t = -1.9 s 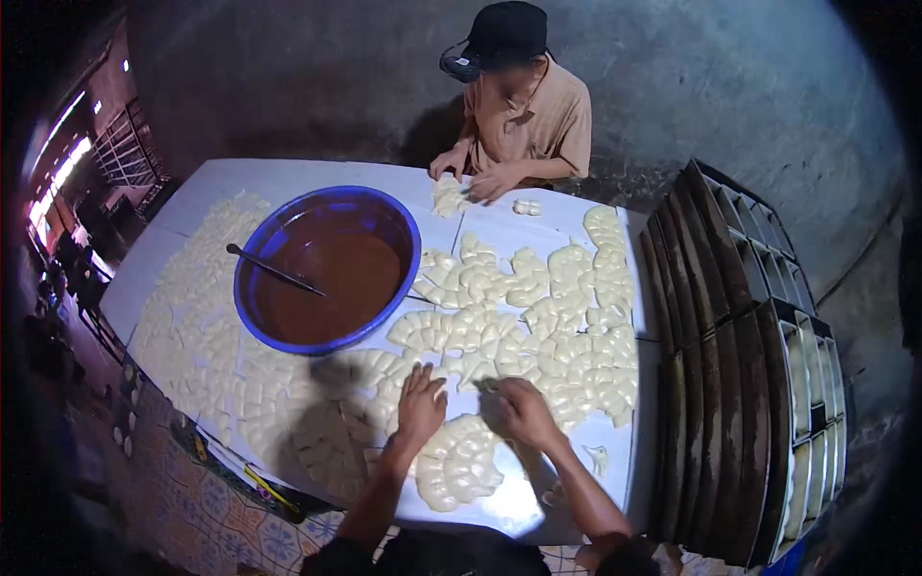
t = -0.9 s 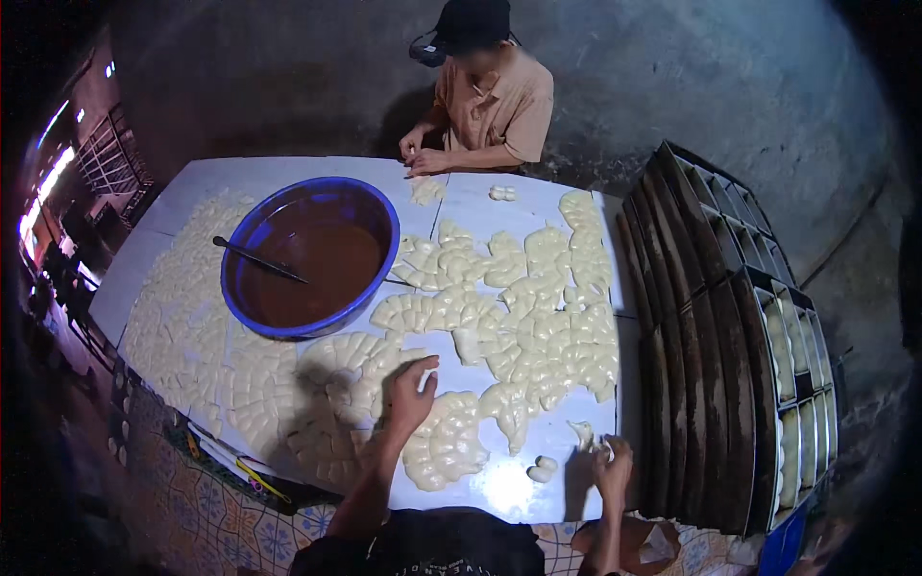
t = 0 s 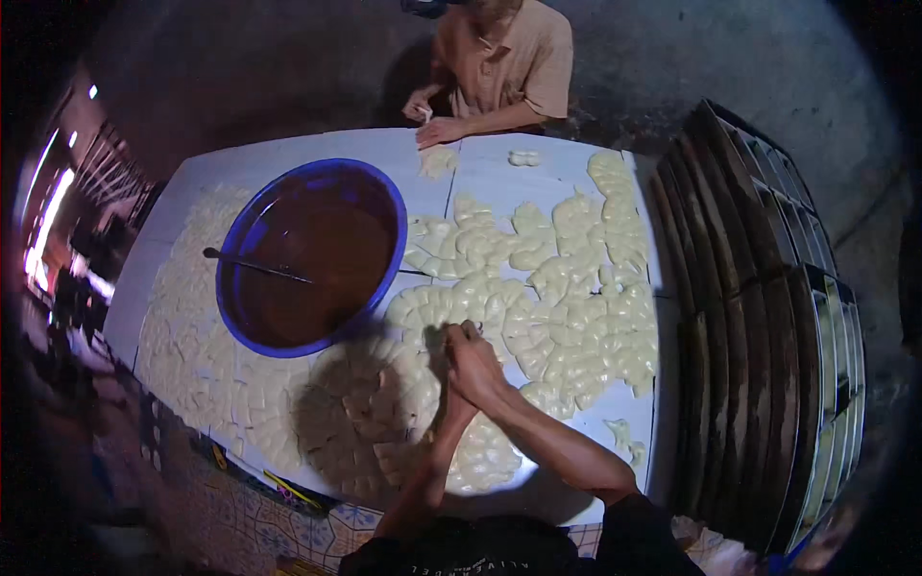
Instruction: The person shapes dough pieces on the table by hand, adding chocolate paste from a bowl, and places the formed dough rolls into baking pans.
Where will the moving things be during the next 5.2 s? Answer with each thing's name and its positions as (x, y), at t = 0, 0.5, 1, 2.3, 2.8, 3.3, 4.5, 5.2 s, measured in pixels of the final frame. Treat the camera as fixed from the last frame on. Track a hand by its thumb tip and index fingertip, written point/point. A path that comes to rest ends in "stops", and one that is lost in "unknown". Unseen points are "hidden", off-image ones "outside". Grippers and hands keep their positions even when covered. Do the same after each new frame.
filled dough roll: (464, 334) (491, 367) (458, 376) (494, 472) (504, 487) (510, 480) (524, 473) (527, 488)
filled dough roll: hidden (600, 380) (640, 473) hidden (623, 483) stops
left hand: (496, 367)/(480, 340) (473, 371)/(486, 353) (452, 370)/(458, 355) (491, 458)/(503, 426) (509, 473)/(521, 434) (515, 447)/(520, 433) (516, 462)/(520, 440) (498, 474)/(514, 463)
right hand: (448, 351)/(448, 334) (622, 362)/(623, 347) (635, 481)/(648, 457) (603, 446)/(619, 421) (513, 473)/(507, 462) (515, 470)/(515, 451) (519, 470)/(520, 453) (505, 476)/(499, 445)

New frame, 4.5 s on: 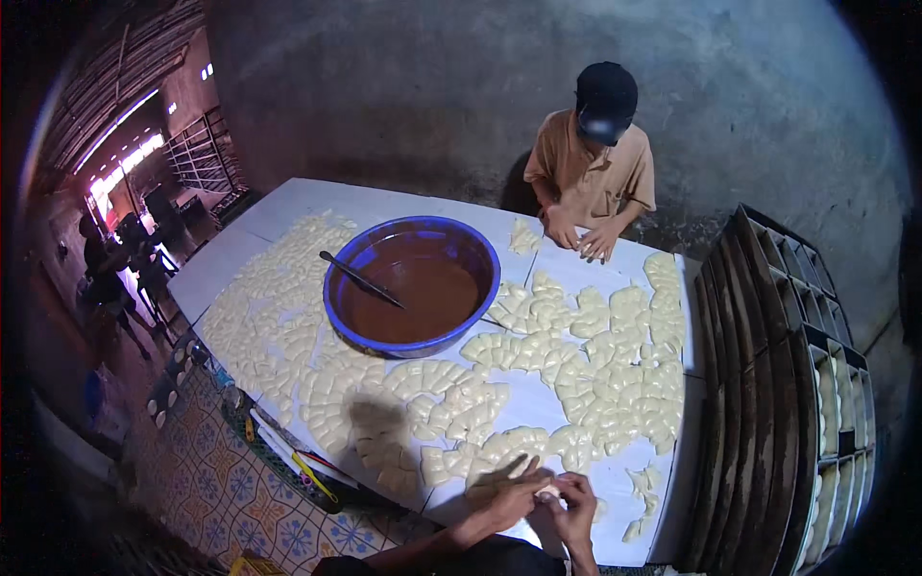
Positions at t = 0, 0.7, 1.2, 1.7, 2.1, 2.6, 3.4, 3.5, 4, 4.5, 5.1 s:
filled dough roll: (549, 492) (553, 491) (446, 309) (440, 330) (518, 426) (559, 484) (606, 524) stops
filled dough roll: (632, 530) (632, 530) (632, 530) (632, 530) (632, 530) (632, 530) (632, 530) (632, 530) (638, 525) (663, 551) (576, 493)
left hand: (542, 489)/(549, 473) (529, 482)/(544, 476) (444, 277)/(446, 303) (458, 286)/(448, 318) (485, 373)/(515, 396) (546, 487)/(550, 475) (553, 510)/(566, 485) (555, 500)/(564, 485) (545, 496)/(548, 491) (566, 506)/(568, 509) (557, 485)/(565, 456)
right hand: (544, 495)/(548, 479) (536, 481)/(535, 460) (553, 466)/(572, 425) (550, 453)/(550, 431) (530, 449)/(520, 437) (558, 491)/(569, 472) (593, 535)/(618, 510) (603, 534)/(629, 509) (623, 535)/(633, 531) (695, 551)/(683, 538) (578, 504)/(595, 479)

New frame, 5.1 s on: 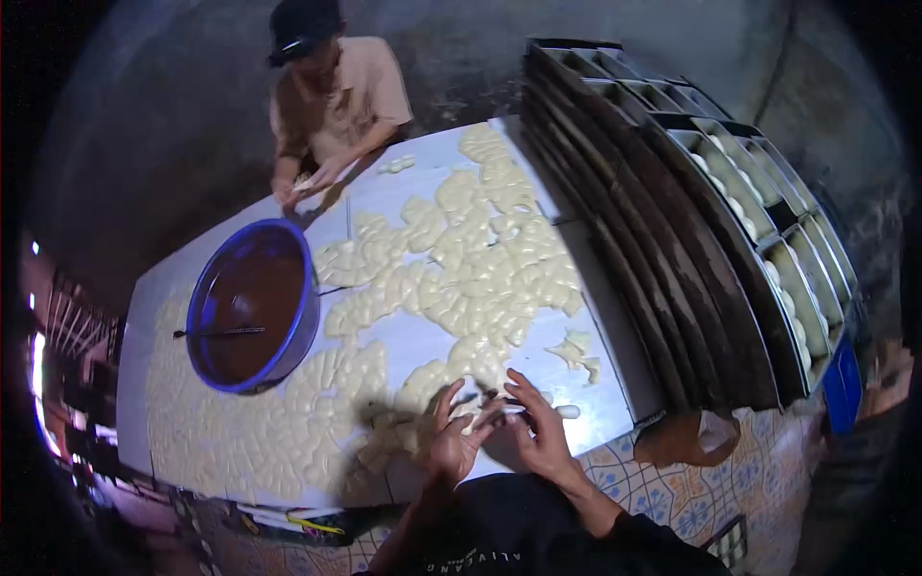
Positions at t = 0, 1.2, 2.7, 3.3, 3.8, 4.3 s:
filled dough roll: (566, 412) (566, 412) (566, 412) (566, 412) (553, 410) (546, 437)
filled dough roll: (487, 413) (308, 308) (455, 428) (561, 395) (554, 392) (559, 428)
left hand: (468, 414)/(460, 379) (274, 310)/(306, 299) (462, 433)/(452, 414) (464, 438)/(465, 421) (407, 449)/(408, 432) (482, 457)/(489, 439)
right hand: (497, 423)/(495, 389) (435, 396)/(422, 333) (469, 430)/(466, 415) (567, 399)/(560, 376) (540, 430)/(539, 390) (561, 382)/(534, 388)

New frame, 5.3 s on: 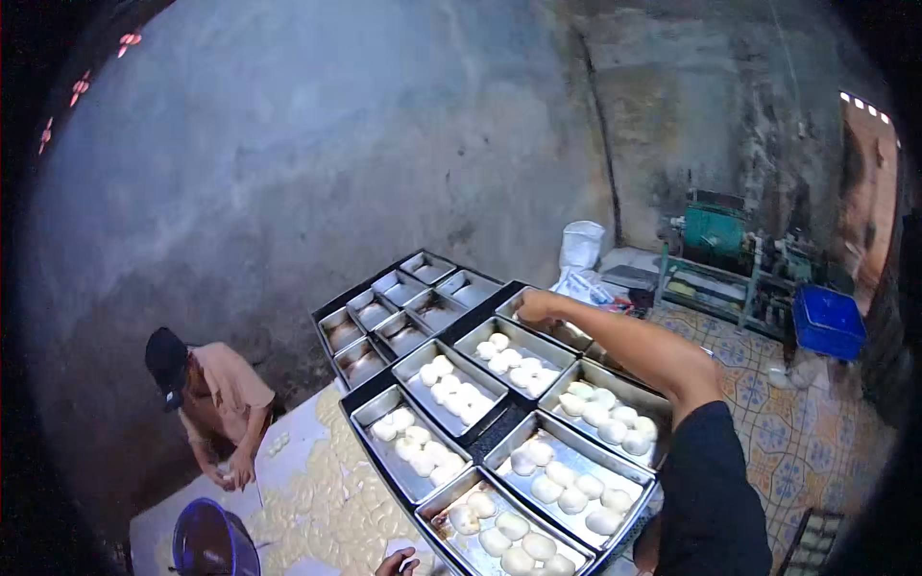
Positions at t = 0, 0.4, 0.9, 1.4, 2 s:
filled dough roll: (494, 412) (522, 312) (545, 317) (545, 317) (557, 310)
pair of oval dough rolls: (485, 412) (516, 319) (533, 322) (533, 322) (543, 316)
left hand: (395, 575)/(401, 555) (454, 559)/(393, 531) (461, 542)/(422, 524) (426, 490)/(379, 464) (388, 456)/(369, 458)
right hand: (518, 311)/(515, 311) (530, 317)/(510, 311) (609, 329)/(603, 304) (626, 320)/(633, 307) (632, 315)/(637, 303)

